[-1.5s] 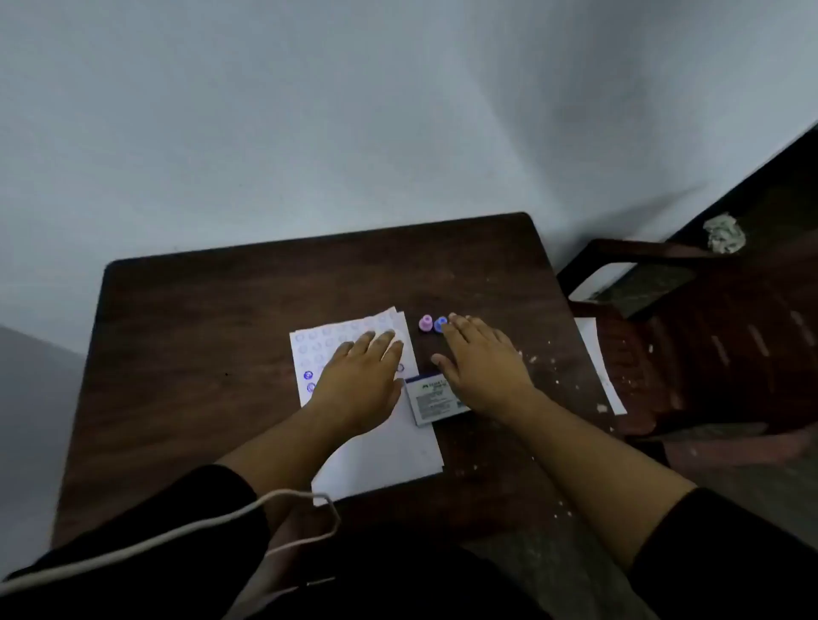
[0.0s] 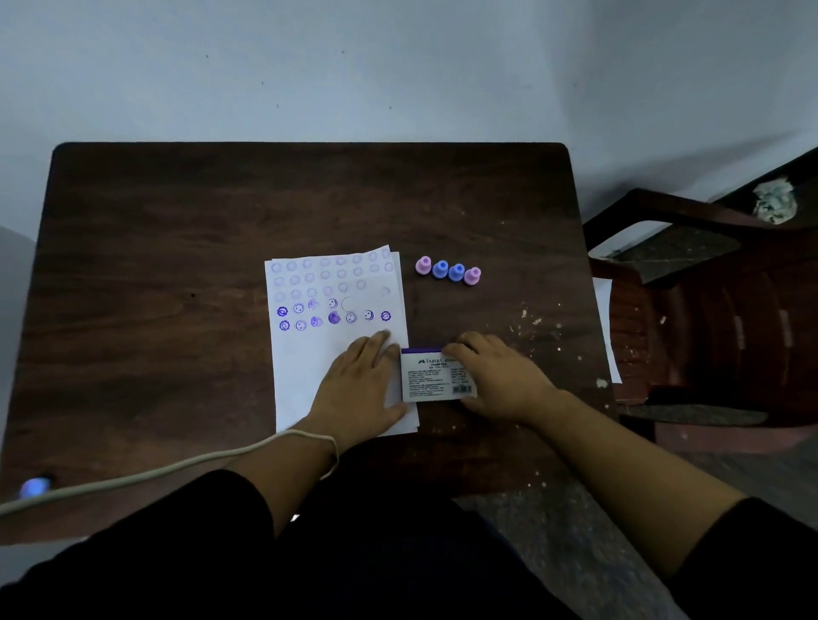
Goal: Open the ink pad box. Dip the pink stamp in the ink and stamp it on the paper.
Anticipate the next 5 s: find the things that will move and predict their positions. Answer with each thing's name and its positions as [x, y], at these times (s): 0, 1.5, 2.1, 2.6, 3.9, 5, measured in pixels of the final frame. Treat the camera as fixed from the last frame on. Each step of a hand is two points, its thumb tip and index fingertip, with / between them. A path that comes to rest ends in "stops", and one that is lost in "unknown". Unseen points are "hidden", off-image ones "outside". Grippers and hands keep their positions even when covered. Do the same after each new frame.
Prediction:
ink pad box: [438, 375] [443, 340] stops
pink stamp: [473, 275] [473, 275] [472, 275] [454, 327] [432, 372] [285, 348]
left hand: [412, 403]/[394, 344] [415, 398]/[406, 362] [416, 396]/[406, 361] [417, 401]/[402, 348] [402, 431]/[407, 385] [277, 430]/[273, 377]
right hand: [462, 398]/[444, 347] [479, 295]/[489, 284] [469, 270]/[476, 274] [449, 330]/[451, 316] [429, 370]/[430, 370] [286, 343]/[292, 344]

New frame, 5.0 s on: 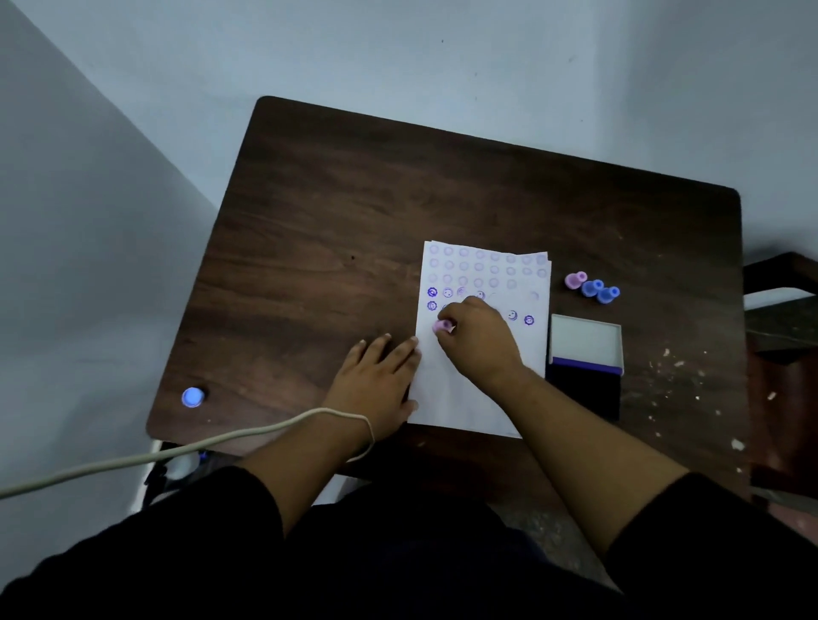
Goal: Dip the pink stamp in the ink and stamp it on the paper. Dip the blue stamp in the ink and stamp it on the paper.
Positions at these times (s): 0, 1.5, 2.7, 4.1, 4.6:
pink stamp: [444, 327] [431, 321] [311, 294] stops
left hand: [413, 403]/[415, 352] [416, 400]/[420, 351] [410, 399]/[408, 358] [416, 413]/[413, 369] [503, 391]/[496, 360]
right hand: [442, 323]/[443, 326] [431, 317]/[431, 319] [309, 291]/[308, 289] [625, 304]/[632, 296] [624, 303]/[625, 301]

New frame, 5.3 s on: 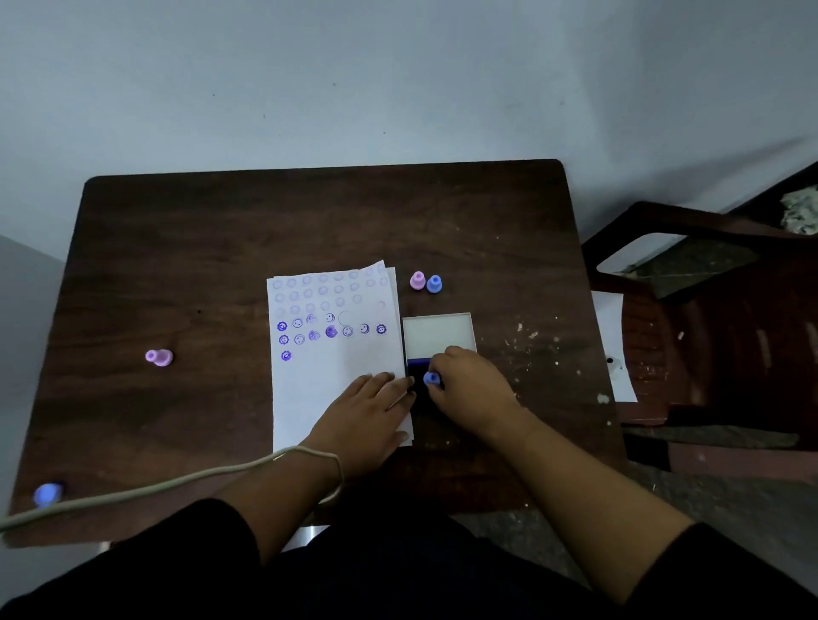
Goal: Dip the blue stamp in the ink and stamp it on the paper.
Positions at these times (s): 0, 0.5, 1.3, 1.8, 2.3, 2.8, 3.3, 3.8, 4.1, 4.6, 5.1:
blue stamp: [432, 378] [432, 380] [389, 363] [312, 355] [300, 351] [303, 350] [308, 323] [223, 319] [183, 335] [175, 342] [178, 342]
left hand: [400, 437]/[406, 394] [397, 437]/[406, 394] [355, 431]/[361, 389] [287, 445]/[294, 394] [283, 442]/[291, 390] [284, 438]/[291, 386] [282, 440]/[290, 389] [282, 437]/[290, 389] [282, 441]/[288, 397] [279, 433]/[283, 401] [281, 441]/[290, 391]
right hand: [427, 377]/[432, 378] [428, 379]/[435, 382] [383, 365]/[386, 354] [302, 356]/[307, 347] [290, 347]/[298, 340] [291, 348]/[300, 341] [297, 322]/[307, 311] [213, 322]/[219, 321] [172, 337]/[183, 336] [171, 341]/[176, 340] [282, 311]/[285, 290]

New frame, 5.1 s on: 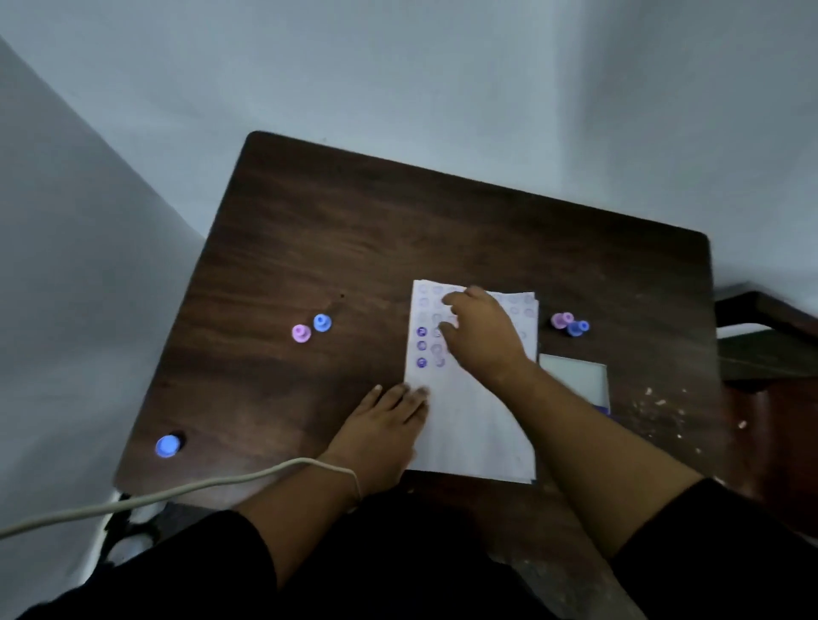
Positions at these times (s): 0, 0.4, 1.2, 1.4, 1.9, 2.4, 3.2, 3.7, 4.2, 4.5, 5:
blue stamp: [578, 327] [578, 327] [582, 330] [593, 358] [581, 426] [573, 427] [571, 415] [475, 369] [463, 358] [458, 358] [457, 357]
left hand: [410, 449]/[425, 400] [405, 475]/[417, 418] [500, 463]/[510, 426] [532, 456]/[541, 417] [539, 468]/[550, 423] [529, 468]/[545, 425] [529, 462]/[547, 413] [438, 455]/[449, 401] [429, 444]/[441, 397] [424, 447]/[437, 400] [421, 443]/[432, 404]
right hand: [448, 322]/[449, 300] [605, 329]/[612, 309] [586, 333]/[586, 333] [595, 362]/[591, 355] [583, 430]/[586, 430] [576, 429]/[578, 429] [572, 414]/[576, 423] [476, 370]/[481, 371] [465, 359]/[473, 362] [459, 357]/[467, 358] [457, 356]/[462, 357]

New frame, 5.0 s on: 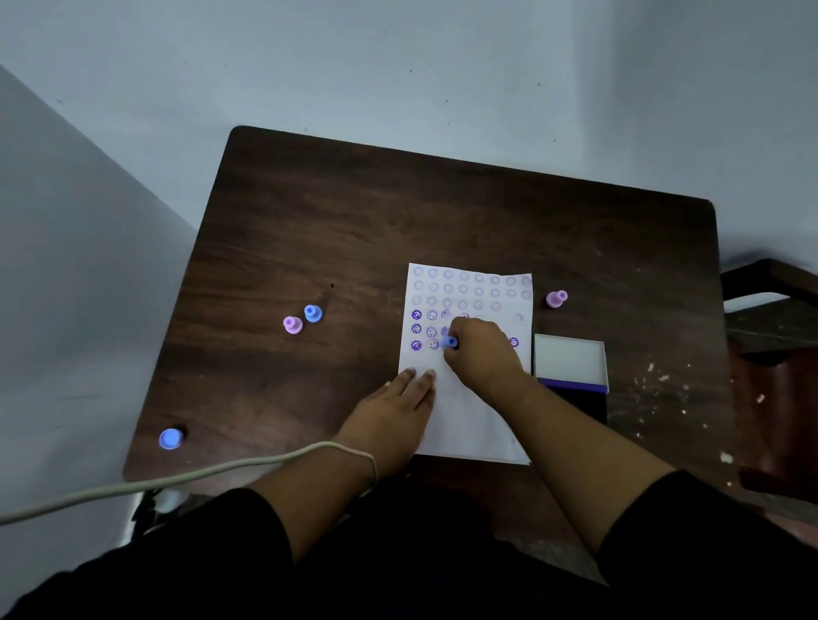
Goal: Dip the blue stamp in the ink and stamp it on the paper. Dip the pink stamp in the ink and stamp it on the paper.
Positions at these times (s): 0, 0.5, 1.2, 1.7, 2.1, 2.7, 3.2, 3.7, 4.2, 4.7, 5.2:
blue stamp: [449, 341] [490, 323] [361, 306] [328, 310] stops
pink stamp: [556, 298] [556, 298] [556, 298] [556, 298] [556, 298] [556, 299] [586, 352] [579, 410] [576, 409] [563, 382] [477, 349]
left hand: [414, 428]/[426, 389] [423, 422]/[436, 378] [359, 414]/[360, 370] [358, 415]/[357, 369] [400, 390]/[405, 357] [510, 410]/[520, 372] [543, 432]/[555, 393] [523, 447]/[529, 404] [528, 446]/[543, 399] [481, 437]/[488, 386] [432, 435]/[440, 387]
right hand: [448, 341]/[454, 341] [489, 325]/[495, 328] [360, 310]/[360, 314] [329, 310]/[326, 300] [408, 292]/[415, 267] [560, 295]/[558, 303] [585, 349]/[580, 344] [583, 404]/[580, 407] [579, 404]/[575, 401] [566, 376]/[565, 384] [476, 343]/[478, 344]

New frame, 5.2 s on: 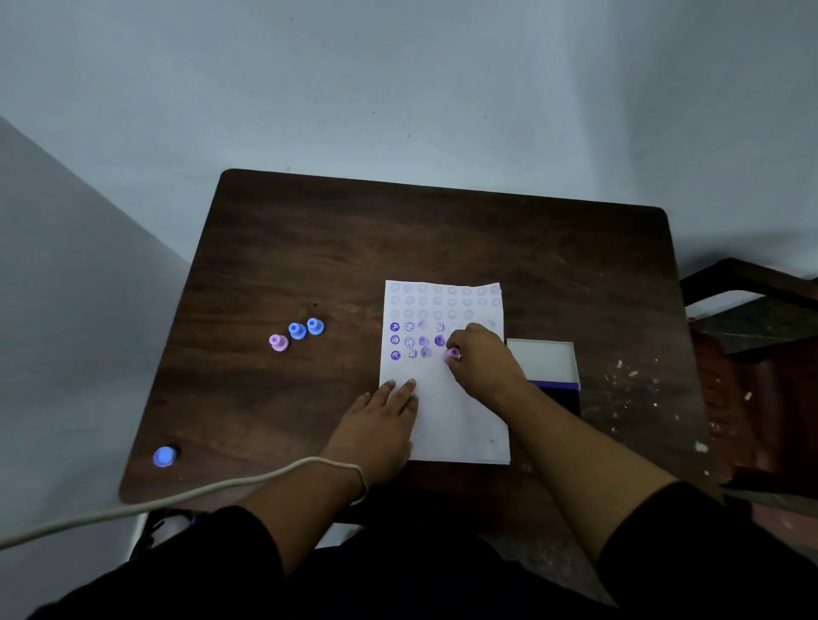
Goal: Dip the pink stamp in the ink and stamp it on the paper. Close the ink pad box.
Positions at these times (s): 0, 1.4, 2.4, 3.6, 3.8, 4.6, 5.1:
pink stamp: [451, 354] [482, 327] [335, 319] stops
left hand: [411, 438]/[417, 392] [401, 442]/[410, 395] [337, 428]/[337, 383] [347, 418]/[347, 385] [397, 417]/[402, 386] [539, 430]/[517, 388] [519, 416]/[523, 402]
right hand: [448, 348]/[452, 350] [480, 326]/[481, 329] [332, 316]/[334, 318] [375, 329]/[380, 310] [445, 328]/[453, 312] [582, 375]/[579, 358] [588, 381]/[586, 363]

